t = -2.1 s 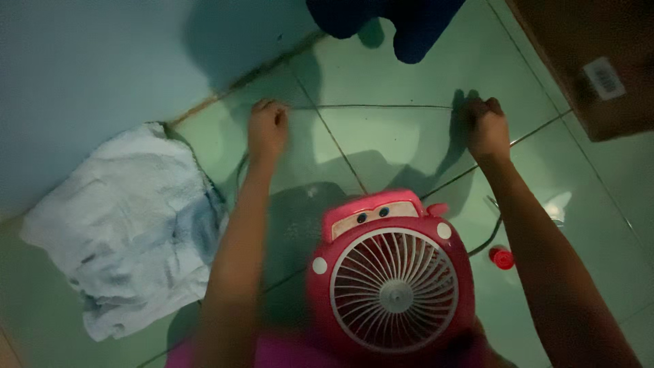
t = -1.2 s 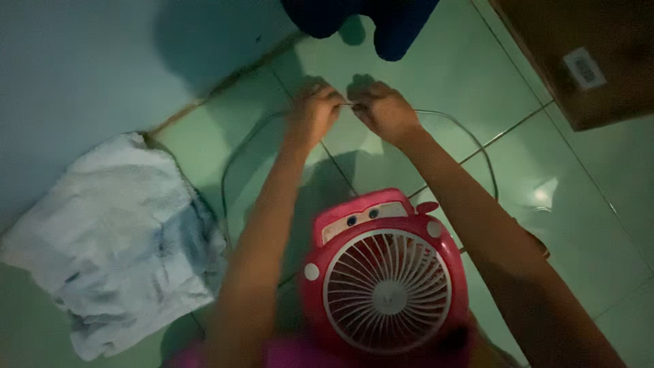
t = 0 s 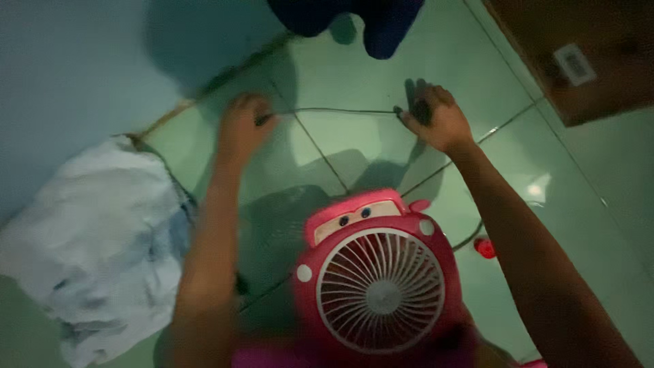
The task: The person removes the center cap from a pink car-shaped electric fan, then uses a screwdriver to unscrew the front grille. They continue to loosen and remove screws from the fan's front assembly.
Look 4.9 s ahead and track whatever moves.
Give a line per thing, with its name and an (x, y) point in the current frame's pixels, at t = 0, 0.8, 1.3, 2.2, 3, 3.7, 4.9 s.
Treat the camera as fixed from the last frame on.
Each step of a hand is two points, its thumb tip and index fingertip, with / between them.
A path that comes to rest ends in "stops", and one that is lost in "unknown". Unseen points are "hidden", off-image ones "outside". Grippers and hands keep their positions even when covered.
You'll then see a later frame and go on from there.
gray power cord: (332, 109) (349, 81) (345, 76) (339, 86) (349, 94) stops
black and orange screwdriver: hidden hidden hidden hidden (528, 240) (531, 234) (458, 294)
left hand: (274, 118)/(265, 106) (289, 117)/(279, 118) (275, 122)/(277, 115) (275, 218)/(280, 207) (415, 317)/(372, 270) (352, 271)/(351, 273) (399, 308)/(377, 296)
right hand: (401, 116)/(417, 99) (437, 110)/(443, 105) (439, 107)/(444, 102) (470, 152)/(476, 135) (564, 221)/(551, 247) (521, 240)/(551, 226) (446, 296)/(463, 279)

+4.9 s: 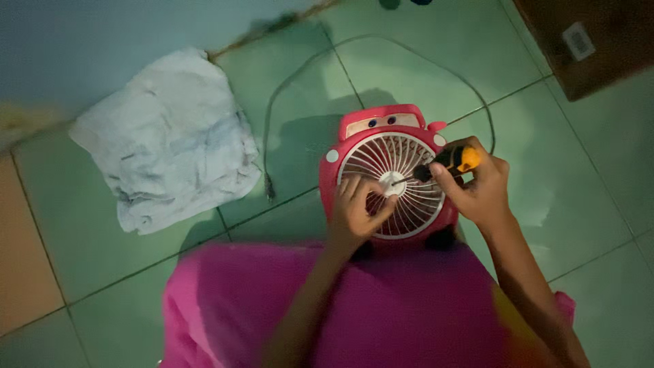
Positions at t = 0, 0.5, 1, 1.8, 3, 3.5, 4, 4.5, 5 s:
black and orange screwdriver: (441, 166) (422, 166) (428, 170) (419, 167) (421, 162) (416, 169) (411, 165) (409, 172) (418, 160)
left hand: (393, 198)/(376, 192) (405, 201)/(389, 168) (403, 193)/(397, 170) (397, 188)/(392, 176) (395, 186)/(388, 174) (399, 185)/(391, 172) (400, 182)/(388, 152) (398, 188)/(389, 164) (399, 186)/(390, 167)
right hand: (432, 164)/(447, 155) (417, 173)/(427, 144) (417, 161)/(455, 151) (400, 171)/(401, 151) (431, 156)/(419, 145) (417, 170)/(434, 145) (402, 173)/(413, 141) (393, 173)/(399, 164) (400, 161)/(409, 149)

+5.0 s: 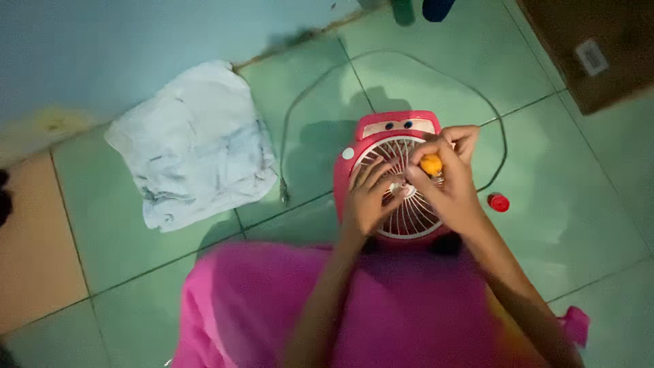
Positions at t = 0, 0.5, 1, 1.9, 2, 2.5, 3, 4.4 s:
black and orange screwdriver: (425, 168) (429, 167) (429, 167) (411, 165) (411, 171) (425, 172) (418, 165) (415, 171)
right hand: (408, 168)/(417, 156) (437, 158)/(425, 156) (451, 151)/(425, 160) (390, 173)/(398, 164) (395, 178)/(411, 147) (407, 174)/(414, 164) (387, 172)/(400, 156) (407, 183)/(425, 149)

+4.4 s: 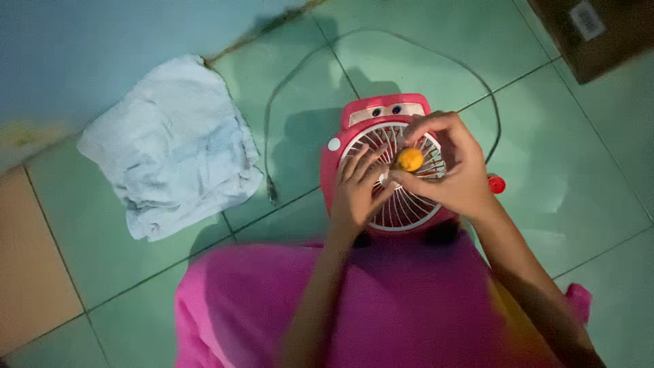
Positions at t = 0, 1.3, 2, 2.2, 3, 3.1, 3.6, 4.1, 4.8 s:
black and orange screwdriver: (406, 162) (421, 157) (418, 163) (406, 156) (414, 158) (420, 160) (413, 156) (417, 161) (412, 168)
right hand: (398, 175)/(414, 138) (406, 159)/(405, 142) (400, 166)/(405, 155) (409, 167)/(406, 139) (439, 155)/(410, 142) (446, 154)/(413, 148) (402, 164)/(406, 143) (399, 168)/(404, 153) (393, 178)/(398, 166)

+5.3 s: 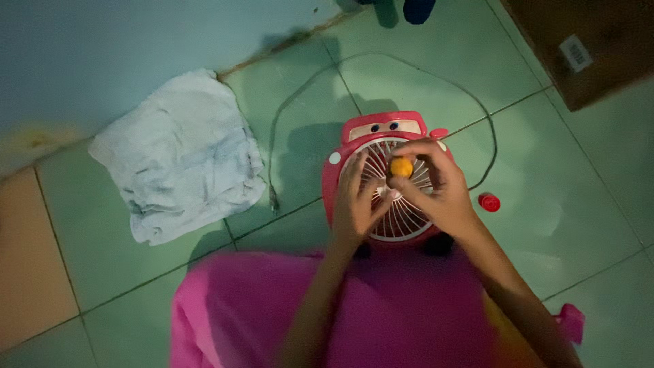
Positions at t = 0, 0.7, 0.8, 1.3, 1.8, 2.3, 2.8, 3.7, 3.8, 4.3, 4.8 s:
black and orange screwdriver: (399, 171) (419, 171) (418, 171) (417, 169) (415, 169) (412, 171) (413, 161) (414, 174) stops
right hand: (395, 184)/(398, 153) (398, 177)/(407, 167) (398, 177)/(402, 164) (417, 173)/(408, 165) (422, 177)/(409, 155) (408, 174)/(401, 158) (405, 164)/(402, 142) (392, 178)/(400, 169) (390, 178)/(394, 163) (420, 159)/(401, 168) (425, 175)/(404, 166)

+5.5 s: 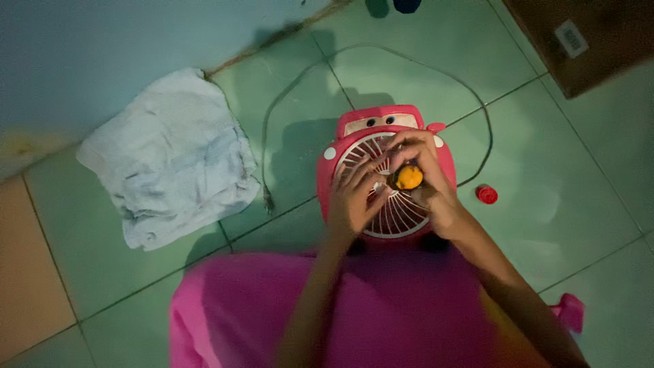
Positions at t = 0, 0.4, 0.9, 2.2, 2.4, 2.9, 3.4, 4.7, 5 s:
black and orange screwdriver: (404, 179) (399, 171) (392, 161) (401, 171) (409, 159) (401, 162) (433, 182) (439, 190) (437, 192)
small white center cap: (392, 185) (392, 185) (392, 185) (392, 185) (392, 185) (388, 182) (385, 177) (365, 172) (365, 173)
left hand: (391, 191)/(382, 177) (390, 194)/(381, 177) (391, 190)/(379, 175) (389, 193)/(381, 172) (390, 190)/(384, 177) (390, 190)/(382, 177) (389, 183)/(384, 170) (368, 187)/(356, 164) (365, 185)/(359, 169)
right hand: (420, 179)/(394, 166) (387, 183)/(410, 142) (396, 175)/(413, 148) (382, 182)/(393, 141) (413, 167)/(403, 144) (392, 181)/(400, 145) (433, 200)/(449, 159) (443, 209)/(458, 175) (458, 179)/(442, 193)

